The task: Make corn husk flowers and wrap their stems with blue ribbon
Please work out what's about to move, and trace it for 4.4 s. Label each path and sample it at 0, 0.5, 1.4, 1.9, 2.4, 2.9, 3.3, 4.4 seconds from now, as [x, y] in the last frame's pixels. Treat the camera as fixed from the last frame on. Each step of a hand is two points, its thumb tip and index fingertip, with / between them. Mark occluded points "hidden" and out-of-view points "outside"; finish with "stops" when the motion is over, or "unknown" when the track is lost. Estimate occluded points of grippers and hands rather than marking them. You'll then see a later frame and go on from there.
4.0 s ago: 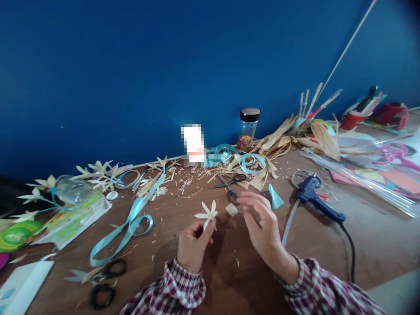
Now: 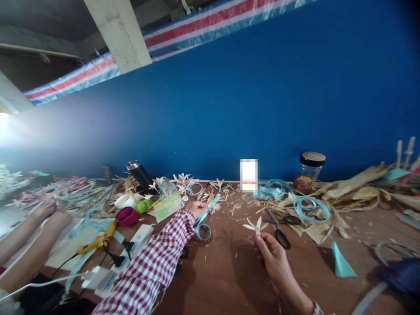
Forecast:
long light blue ribbon: [199, 222] [202, 224] [203, 223] [196, 223] [213, 235] [203, 230] stops
left hand: [206, 205]/[205, 203] [212, 214]/[214, 205] [215, 196]/[213, 195] [207, 191]/[204, 195] [224, 217]/[225, 216] [247, 241]/[246, 239] [250, 238]/[247, 239] [250, 231]/[250, 235]

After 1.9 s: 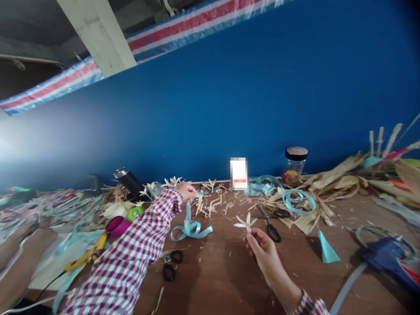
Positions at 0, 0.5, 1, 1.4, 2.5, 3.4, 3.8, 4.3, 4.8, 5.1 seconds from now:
long light blue ribbon: [189, 226] [205, 236] [195, 232] stops
left hand: [199, 193]/[196, 197] [217, 217]/[217, 217] [239, 239]/[238, 237] [242, 236]/[239, 237] [242, 229]/[242, 233] [241, 232]/[242, 235] [245, 238]/[246, 233] [243, 235]/[241, 238] [240, 233]/[241, 235] [240, 233]/[242, 234]

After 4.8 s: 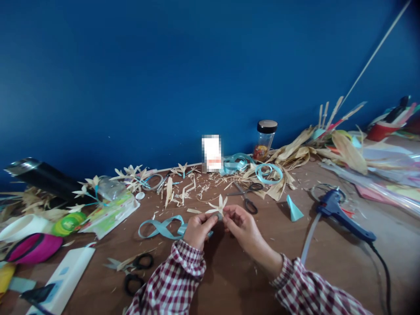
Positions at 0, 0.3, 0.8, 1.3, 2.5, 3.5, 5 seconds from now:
right hand: [223, 216]/[224, 212] [224, 217]/[225, 213] [224, 219]/[226, 212] [228, 213]/[231, 206] [224, 221]/[229, 213] [224, 221]/[228, 212] [224, 221]/[223, 225]

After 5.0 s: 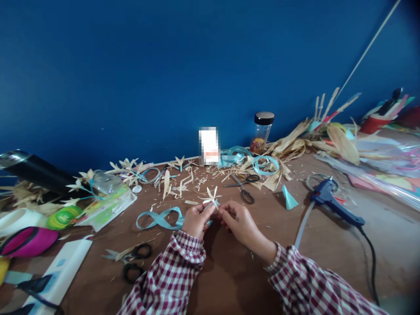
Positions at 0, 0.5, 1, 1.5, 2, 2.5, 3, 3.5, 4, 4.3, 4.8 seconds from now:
corn husk flower: [213, 199] [213, 201] [220, 194] [222, 193] [216, 195] [210, 195] [218, 192] [216, 191] [212, 189] [210, 189] [207, 187]
blue hot glue gun: [324, 193] [324, 193] [324, 193] [324, 193] [324, 193] [324, 193] [324, 193] [329, 192] [301, 184] [247, 197] [246, 199]
left hand: [216, 204]/[215, 207] [217, 204]/[216, 207] [218, 211]/[215, 198] [218, 211]/[218, 198] [222, 208]/[221, 204] [220, 204]/[216, 204] [222, 208]/[216, 203] [220, 204]/[216, 205] [214, 200]/[213, 203] stops
right hand: [221, 210]/[220, 214] [221, 210]/[220, 213] [223, 205]/[224, 207] [225, 203]/[226, 206] [222, 205]/[223, 208] [229, 212]/[224, 210] [324, 206]/[322, 202] [342, 206]/[342, 202] [309, 195]/[298, 196] [252, 206]/[251, 219] [250, 207]/[245, 214]

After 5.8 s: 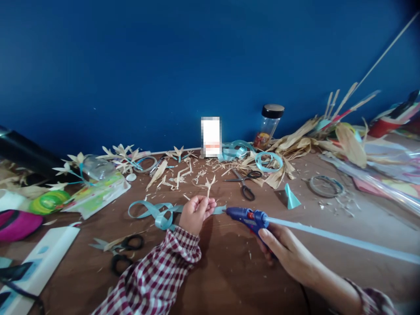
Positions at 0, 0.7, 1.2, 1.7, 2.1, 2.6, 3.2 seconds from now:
blue hot glue gun: [253, 219] [258, 209] [248, 210] [249, 208] [254, 207] [253, 205] [260, 213]
right hand: [258, 229]/[262, 244] [260, 217]/[264, 233] [255, 223]/[255, 229] [260, 222]/[253, 223] [262, 215]/[259, 223] [259, 215]/[259, 224] [268, 223]/[266, 231]

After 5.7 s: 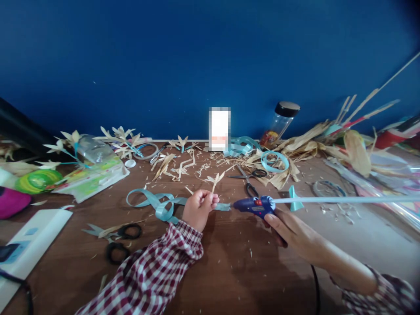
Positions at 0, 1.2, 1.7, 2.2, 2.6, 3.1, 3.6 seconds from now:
blue hot glue gun: [261, 207] [246, 194] [248, 195] stops
right hand: [271, 216]/[271, 225] [249, 204]/[246, 214] [251, 205]/[250, 217] [251, 204]/[251, 216] [251, 205]/[249, 215] [252, 205]/[251, 217] [253, 205]/[253, 217]

